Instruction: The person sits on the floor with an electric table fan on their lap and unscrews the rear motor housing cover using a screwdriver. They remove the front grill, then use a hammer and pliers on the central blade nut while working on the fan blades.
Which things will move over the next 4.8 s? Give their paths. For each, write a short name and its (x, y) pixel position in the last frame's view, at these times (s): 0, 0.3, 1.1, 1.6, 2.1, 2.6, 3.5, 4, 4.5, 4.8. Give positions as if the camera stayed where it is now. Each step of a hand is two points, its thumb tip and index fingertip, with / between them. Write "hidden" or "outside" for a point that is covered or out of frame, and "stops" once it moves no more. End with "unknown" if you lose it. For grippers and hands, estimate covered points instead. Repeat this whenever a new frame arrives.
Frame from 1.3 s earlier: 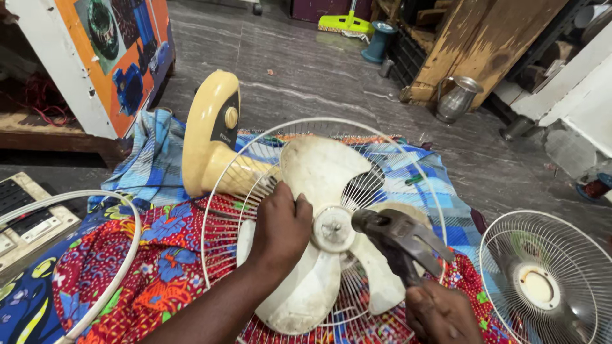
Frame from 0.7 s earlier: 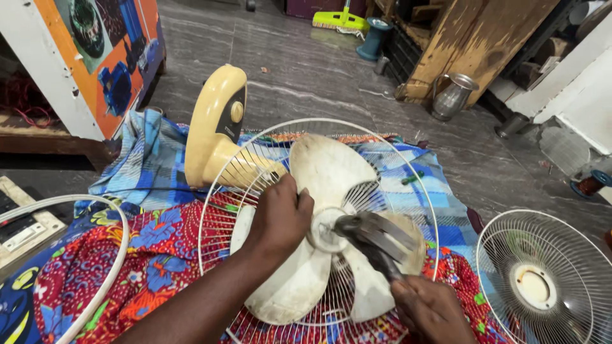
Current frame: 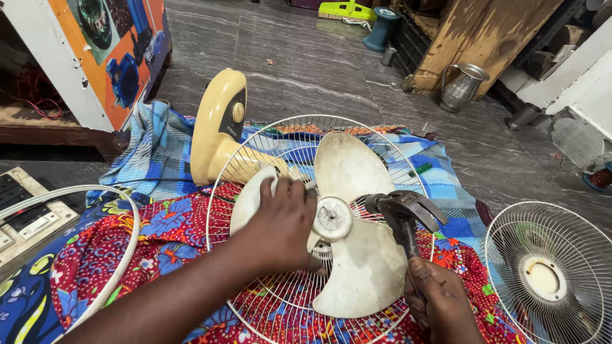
claw hammer: (404, 227) (398, 230) (395, 228) (399, 227) (407, 226) (438, 221) (434, 219) (418, 219) (373, 227) (380, 212)
left hand: (319, 272)/(305, 195) (330, 267)/(299, 206) (316, 255)/(299, 233) (348, 256)/(300, 209) (320, 208)/(348, 192) (354, 247)/(310, 226) (364, 301)/(322, 299) (313, 251)/(280, 204) (293, 231)/(270, 218) (302, 244)/(277, 238)
right hand: (417, 261)/(414, 292) (411, 260)/(411, 291) (408, 260)/(410, 289) (410, 259)/(411, 291) (418, 256)/(416, 289) (446, 248)/(430, 281) (442, 244)/(428, 278) (426, 245)/(422, 282) (387, 255)/(394, 288) (399, 246)/(399, 276)

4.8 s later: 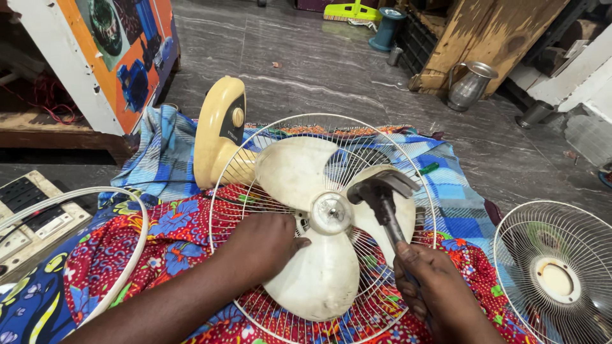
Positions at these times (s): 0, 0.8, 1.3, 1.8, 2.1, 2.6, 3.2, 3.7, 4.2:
claw hammer: (385, 212) (376, 225) (370, 218) (377, 218) (386, 217) (410, 214) (454, 209) (438, 210) (367, 220)
left hand: (308, 245)/(283, 238) (317, 256)/(286, 268) (315, 257)/(292, 265) (264, 182)/(264, 211) (302, 154)/(303, 146) (297, 185)/(288, 200) (325, 239)/(323, 178) (379, 301)/(370, 275) (315, 260)/(283, 207)
right hand: (405, 247)/(405, 277) (388, 257)/(393, 282) (388, 258)/(396, 282) (396, 252)/(402, 281) (402, 249)/(407, 282) (421, 247)/(419, 277) (464, 236)/(449, 267) (445, 237)/(434, 270) (385, 256)/(389, 280)

